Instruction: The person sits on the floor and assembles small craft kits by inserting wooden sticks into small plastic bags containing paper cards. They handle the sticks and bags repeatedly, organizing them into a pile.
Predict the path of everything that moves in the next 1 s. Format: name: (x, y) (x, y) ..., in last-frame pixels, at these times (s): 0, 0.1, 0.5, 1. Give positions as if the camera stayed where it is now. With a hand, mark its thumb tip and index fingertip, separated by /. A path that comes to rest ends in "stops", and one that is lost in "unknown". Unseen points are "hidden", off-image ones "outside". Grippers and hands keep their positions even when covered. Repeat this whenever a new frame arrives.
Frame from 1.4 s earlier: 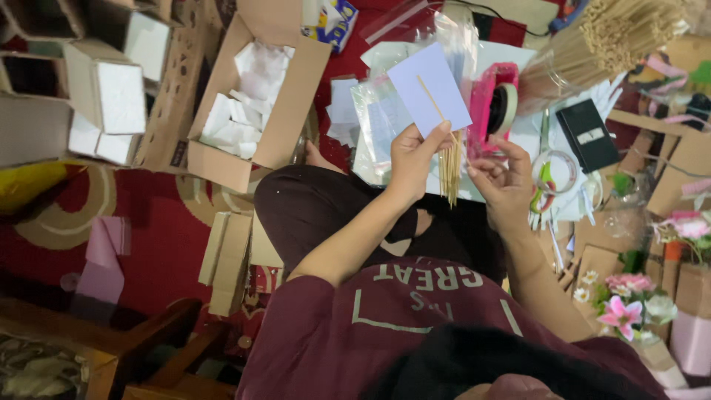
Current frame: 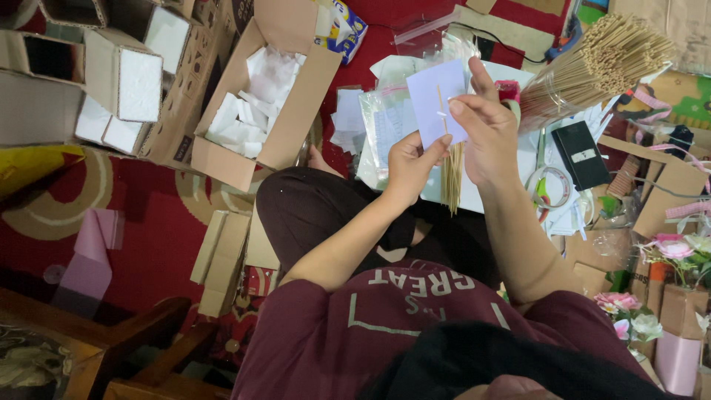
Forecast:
right hand: (453, 105)/(454, 98) (450, 104)/(451, 97) (447, 102)/(448, 92) (438, 106)/(445, 98)

